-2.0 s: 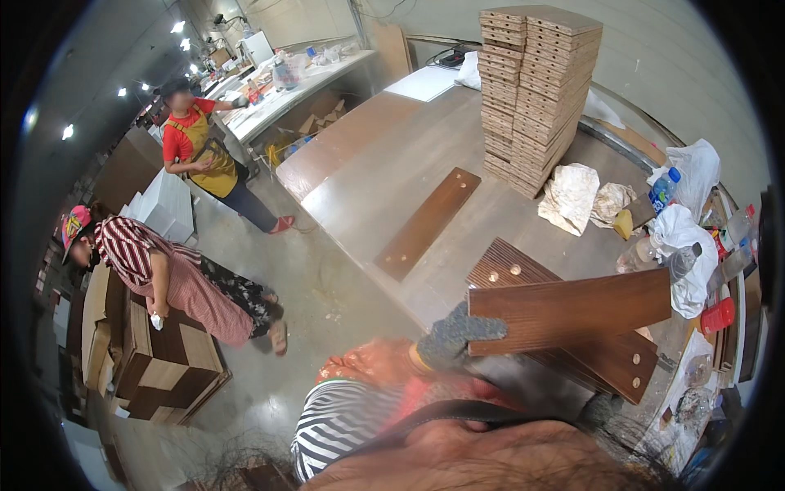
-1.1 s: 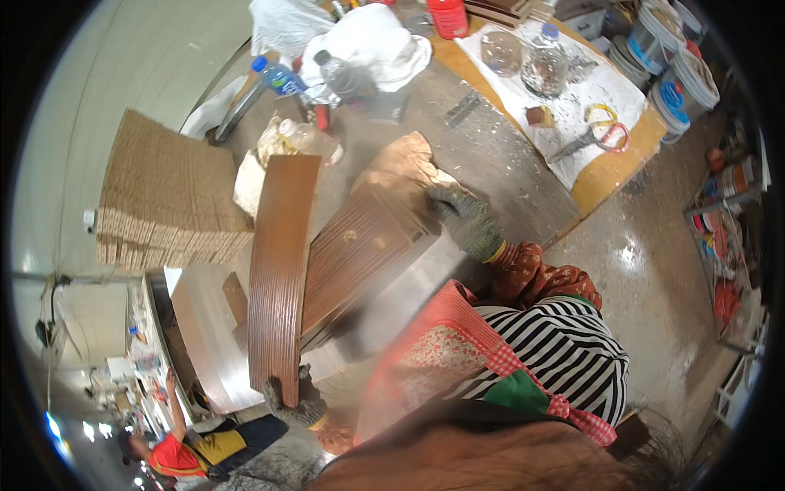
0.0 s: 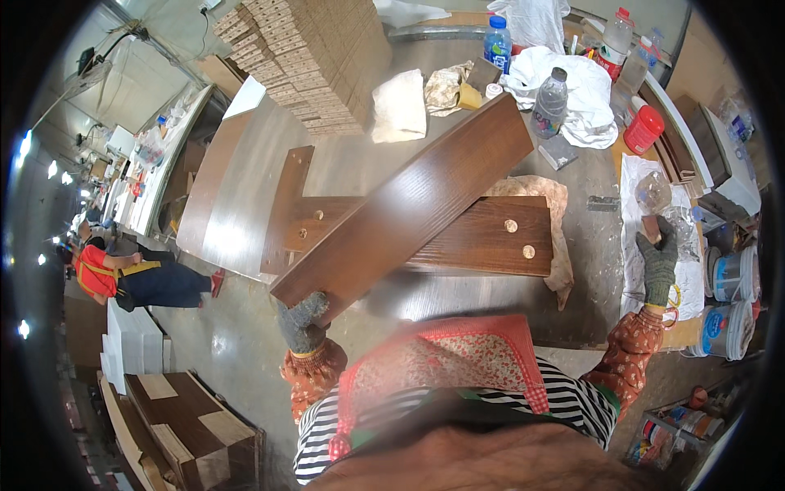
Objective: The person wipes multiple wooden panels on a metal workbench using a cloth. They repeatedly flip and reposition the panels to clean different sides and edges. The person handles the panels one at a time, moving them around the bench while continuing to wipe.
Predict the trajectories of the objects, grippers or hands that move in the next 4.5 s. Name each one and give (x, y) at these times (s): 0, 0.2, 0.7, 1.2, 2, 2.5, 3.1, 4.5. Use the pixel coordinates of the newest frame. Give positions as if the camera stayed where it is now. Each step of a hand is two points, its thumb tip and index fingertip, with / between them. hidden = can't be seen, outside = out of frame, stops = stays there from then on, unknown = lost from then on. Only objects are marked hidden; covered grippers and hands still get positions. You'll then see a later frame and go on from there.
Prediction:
dark brown wooden panel: (411, 203) (412, 204) (418, 218) (425, 223) (365, 195) (348, 186) (347, 184) (399, 215)
stained peach wiping cloth: (546, 209) (546, 209) (546, 209) (546, 209) (546, 209) (546, 209) (548, 197) (362, 164)
small yellow-brown sanding block: (651, 228) (637, 197) (629, 179) (632, 175) (632, 229) (630, 247) (638, 255) hidden
left hand: (317, 302)/(298, 272) (332, 302)/(317, 280) (347, 315)/(332, 285) (359, 315)/(343, 281) (321, 292)/(314, 277) (279, 302)/(277, 286) (293, 288)/(283, 272) (353, 304)/(335, 287)
right hand: (636, 238)/(653, 218) (621, 213)/(644, 187) (610, 201)/(633, 162) (616, 197)/(640, 156) (647, 235)/(653, 231) (623, 253)/(641, 242) (560, 209)/(578, 185) (378, 183)/(362, 146)

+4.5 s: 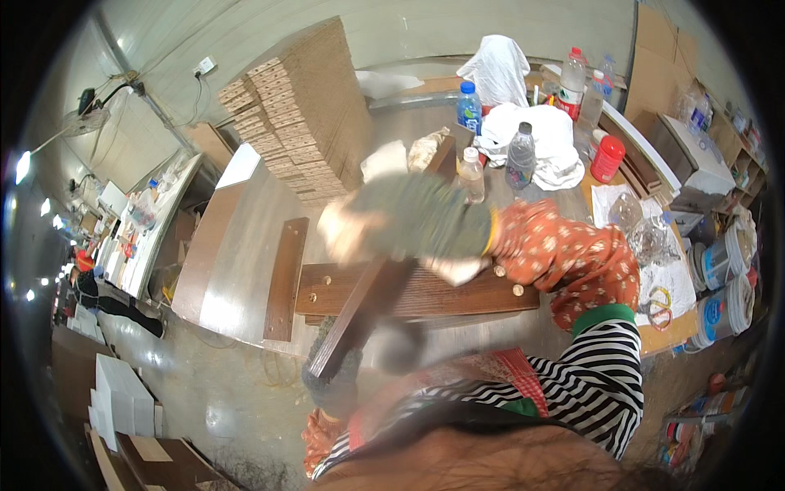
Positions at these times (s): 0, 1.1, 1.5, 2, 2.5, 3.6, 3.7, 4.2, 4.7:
dark brown wooden panel: (388, 273) (369, 259) (366, 260) (359, 269) (354, 280) (354, 280) (361, 270) (362, 270) (344, 183)
stained peach wiping cloth: (356, 227) (509, 167) (529, 183) (468, 129) (342, 227) (353, 192) (384, 142) (399, 126) (383, 150)
small clear bottle with white cap: (471, 176) (478, 153) (496, 153) (486, 186) stops
left hand: (353, 354)/(335, 340) (341, 346)/(325, 331) (338, 348)/(322, 335) (338, 360)/(316, 344) (341, 365)/(322, 358) (337, 374)/(319, 363) (337, 374)/(319, 363) (343, 374)/(323, 360) (374, 308)/(368, 276)
right hand: (370, 242)/(355, 213) (508, 135)/(510, 124) (537, 142)/(534, 138) (459, 128)/(463, 103) (354, 257)/(339, 247) (383, 189)/(365, 186) (401, 180)/(387, 165) (414, 148)/(412, 118) (374, 212)/(352, 193)

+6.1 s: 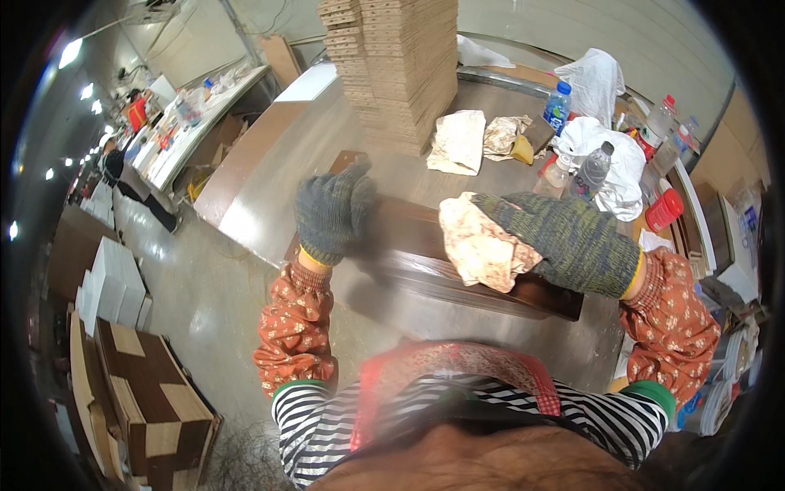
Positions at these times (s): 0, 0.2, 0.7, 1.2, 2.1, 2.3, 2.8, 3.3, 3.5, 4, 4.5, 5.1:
dark brown wooden panel: (429, 236) (436, 230) (472, 249) (487, 234) (497, 236) (471, 241) (482, 241) (476, 244) (476, 238) (455, 234) (467, 238) (482, 240)
stained peach wiping cloth: (485, 243) (488, 238) (454, 239) (386, 215) (392, 232) (486, 249) (632, 287) (624, 263) (656, 252) (579, 283) stops
small yellow-brown sanding block: hidden hidden hidden (631, 318) (631, 318) (631, 318) hidden hidden hidden (625, 309) (630, 304) (627, 276)
left hand: (367, 195)/(366, 183) (377, 192)/(376, 183) (371, 194)/(369, 164) (382, 196)/(374, 159) (359, 190)/(362, 165) (356, 198)/(360, 178) (362, 212)/(356, 185) (359, 202)/(355, 184) (350, 205)/(346, 189) (331, 210)/(326, 204) (343, 211)/(342, 198) (374, 203)/(366, 191)
right hand: (524, 256)/(487, 198) (508, 259)/(476, 193) (487, 258)/(484, 215) (403, 227)/(396, 182) (435, 234)/(429, 197) (505, 258)/(511, 220) (619, 299)/(629, 289) (622, 267)/(647, 236) (645, 258)/(655, 239) (626, 303)/(643, 292) (623, 302)/(651, 296) (600, 284)/(648, 258)

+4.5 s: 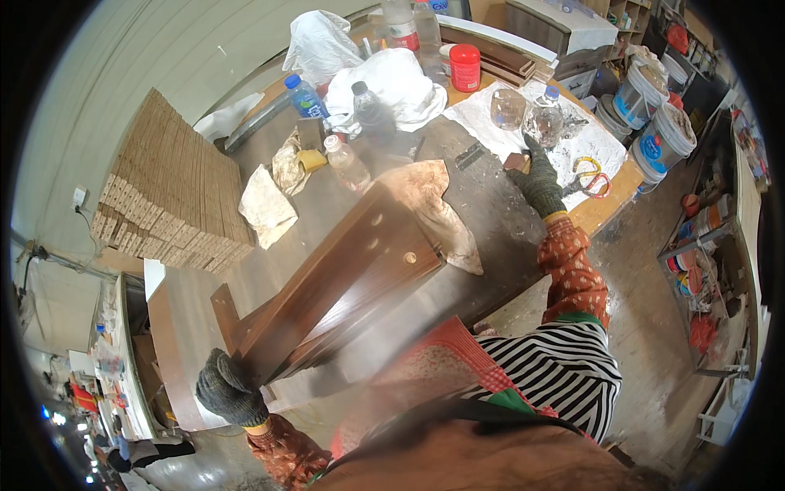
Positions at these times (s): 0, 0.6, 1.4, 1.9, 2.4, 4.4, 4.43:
dark brown wooden panel: (325, 280) (322, 281) (308, 304) (310, 298) (315, 300) (281, 274) (283, 272)
stained peach wiping cloth: (432, 206) (432, 206) (432, 206) (432, 206) (432, 206) (432, 206) (409, 201)
small yellow-brown sanding block: (516, 163) (445, 188) (292, 321) (314, 291) (340, 278) (513, 174) (513, 174)
left hand: (229, 361)/(219, 354) (234, 340)/(224, 335) (242, 335)/(224, 328) (241, 338)/(223, 330) (259, 340)/(223, 331) (267, 380)/(255, 387) (268, 376)/(255, 385)
right hand: (508, 170)/(527, 136) (440, 210)/(457, 138) (341, 295)/(303, 267) (341, 278)/(304, 237) (359, 255)/(335, 219) (456, 216)/(455, 203) (458, 209)/(457, 197)

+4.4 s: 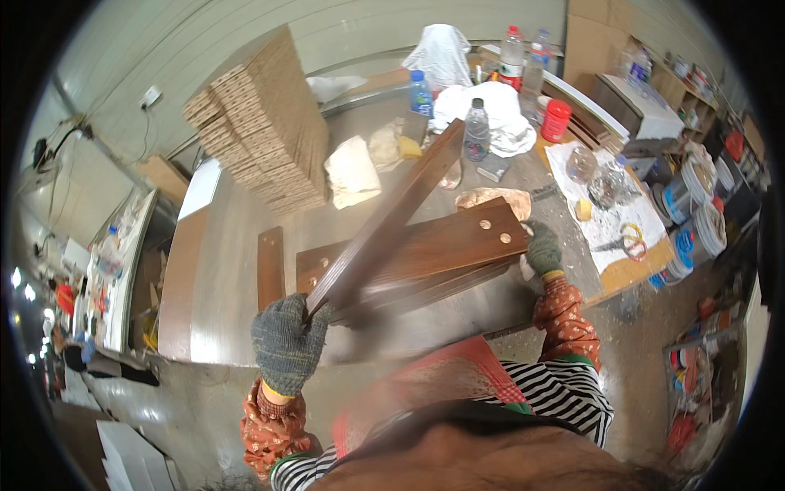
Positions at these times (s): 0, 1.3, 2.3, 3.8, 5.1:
dark brown wooden panel: (390, 215) (381, 261) (381, 269) (393, 249) (279, 290)
stained peach wiping cloth: (503, 203) (377, 214) (332, 266) (312, 287) (420, 183)
left hand: (327, 308)/(308, 314) (352, 335)/(330, 301) (359, 337)/(336, 304) (365, 338)/(344, 313) (266, 335)/(270, 332)
right hand: (522, 233)/(523, 224) (389, 190)/(377, 187) (385, 214)/(371, 191) (374, 267)/(359, 249) (499, 166)/(484, 142)

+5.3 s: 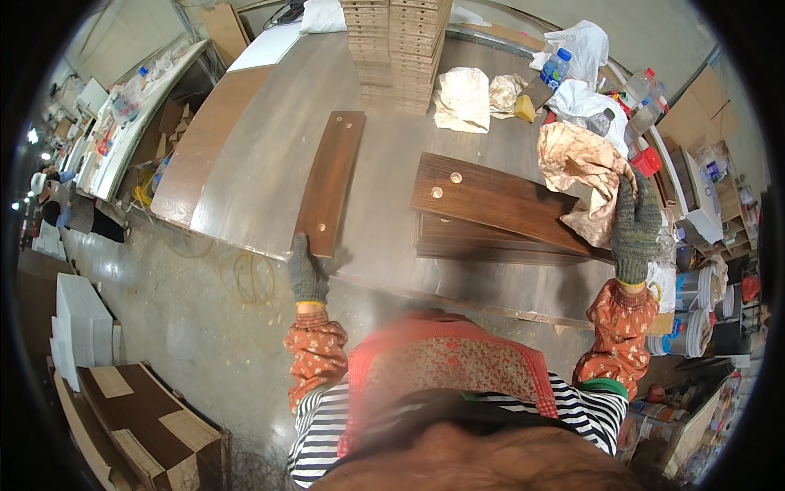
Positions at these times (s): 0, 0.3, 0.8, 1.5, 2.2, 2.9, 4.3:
dark brown wooden panel: (330, 182) (342, 163) stops
dark brown wooden panel: (503, 204) (503, 204) (548, 217) (560, 221) (565, 219) (557, 219) (530, 210)
stained peach wiping cloth: (583, 169) (587, 170) (504, 183) (602, 242) (591, 269) stops
small yellow-brown sanding block: (639, 256) (639, 256) (639, 256) (639, 256) (632, 248) (653, 241) (488, 303)
left hand: (307, 232)/(320, 236) (316, 224)/(299, 216) (454, 230)/(472, 176) (537, 254)/(573, 187) (555, 247)/(586, 193) (556, 249)/(581, 192) (484, 322)/(513, 257)
right hand: (622, 190)/(625, 169) (628, 186)/(631, 165) (505, 227)/(508, 202) (611, 242)/(616, 238) (633, 249)/(637, 241) (646, 237)/(654, 230) (476, 302)/(471, 284)

